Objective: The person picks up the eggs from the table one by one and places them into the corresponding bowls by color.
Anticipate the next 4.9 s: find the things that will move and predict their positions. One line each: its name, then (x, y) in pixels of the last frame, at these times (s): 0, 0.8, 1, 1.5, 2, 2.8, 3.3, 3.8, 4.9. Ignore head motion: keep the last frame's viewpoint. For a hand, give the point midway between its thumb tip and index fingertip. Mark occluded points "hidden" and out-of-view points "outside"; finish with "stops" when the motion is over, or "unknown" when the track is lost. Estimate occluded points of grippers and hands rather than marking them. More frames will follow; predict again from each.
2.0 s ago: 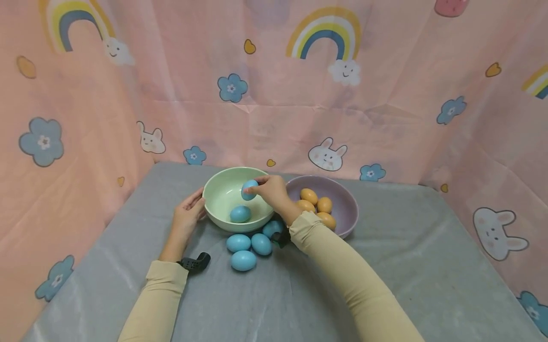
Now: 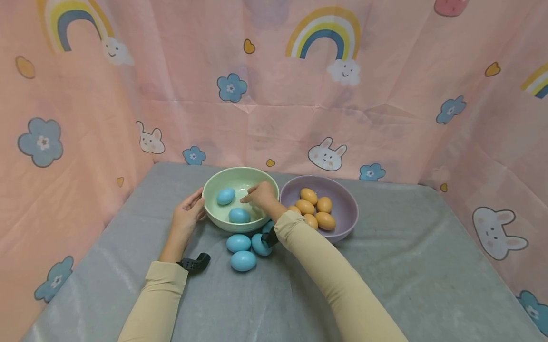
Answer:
blue egg: (260, 245) (260, 245) (260, 245) (260, 245) (260, 245) (260, 245) (260, 244) (261, 244) (254, 216)
right hand: (252, 197) (260, 202) (264, 208) (272, 225) (276, 237) (272, 242) (269, 245) (268, 242) (263, 213)

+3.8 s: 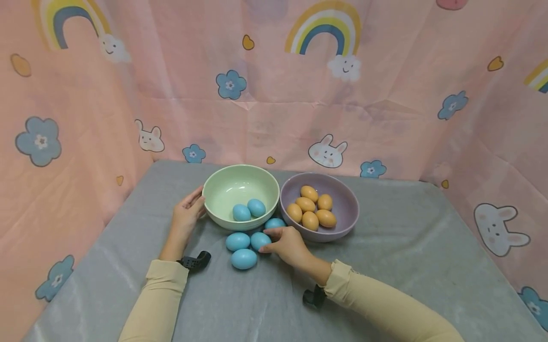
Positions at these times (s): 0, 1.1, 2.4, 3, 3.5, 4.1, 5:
blue egg: (261, 242) (254, 214) (230, 191) (225, 196) (226, 202) (227, 209) (236, 195)
right hand: (269, 241) (263, 211) (237, 190) (233, 196) (233, 200) (235, 206) (265, 200)

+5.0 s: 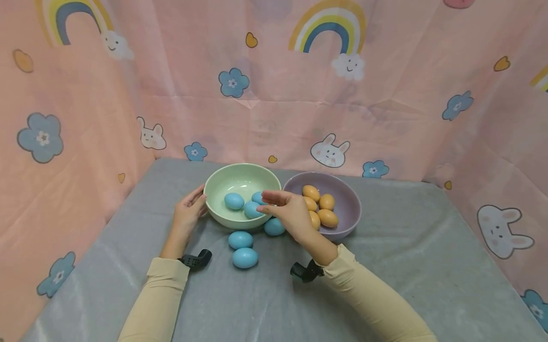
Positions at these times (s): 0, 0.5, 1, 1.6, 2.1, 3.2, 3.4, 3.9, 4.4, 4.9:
blue egg: (274, 227) (274, 227) (274, 227) (274, 227) (270, 231) (266, 228) (263, 218) (245, 201) (227, 200) (226, 203)
right hand: (267, 200) (285, 225) (288, 236) (287, 234) (281, 233) (275, 223) (271, 214) (253, 198) (236, 197) (233, 200)

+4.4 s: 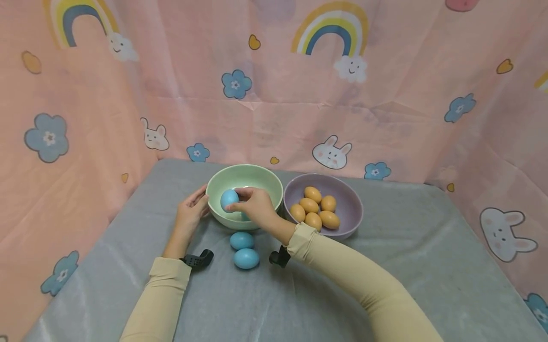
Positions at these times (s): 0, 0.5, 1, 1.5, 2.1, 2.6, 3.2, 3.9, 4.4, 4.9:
right hand: (238, 198) (235, 201) (234, 205) (240, 213) (237, 203) (257, 212) (265, 226) (258, 237) (252, 240) (258, 235)

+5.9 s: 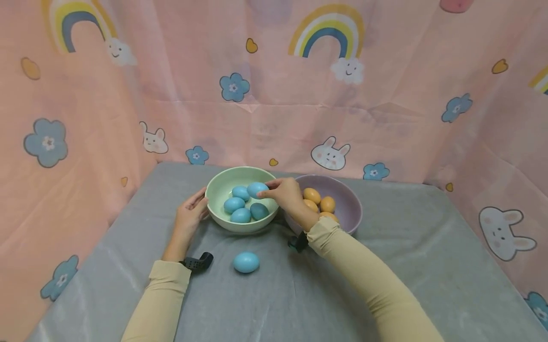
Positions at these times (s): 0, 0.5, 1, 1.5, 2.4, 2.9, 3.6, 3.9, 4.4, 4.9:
blue egg: (258, 190) (254, 196) (250, 200) stops
blue egg: (247, 262) (247, 262) (247, 262) (247, 262) (247, 262) (247, 262) (246, 262) (246, 263) (244, 248) (252, 193)
right hand: (268, 189) (263, 194) (260, 197) (260, 198) (263, 234) (261, 247) (256, 255) (254, 259) (253, 246) (260, 192)

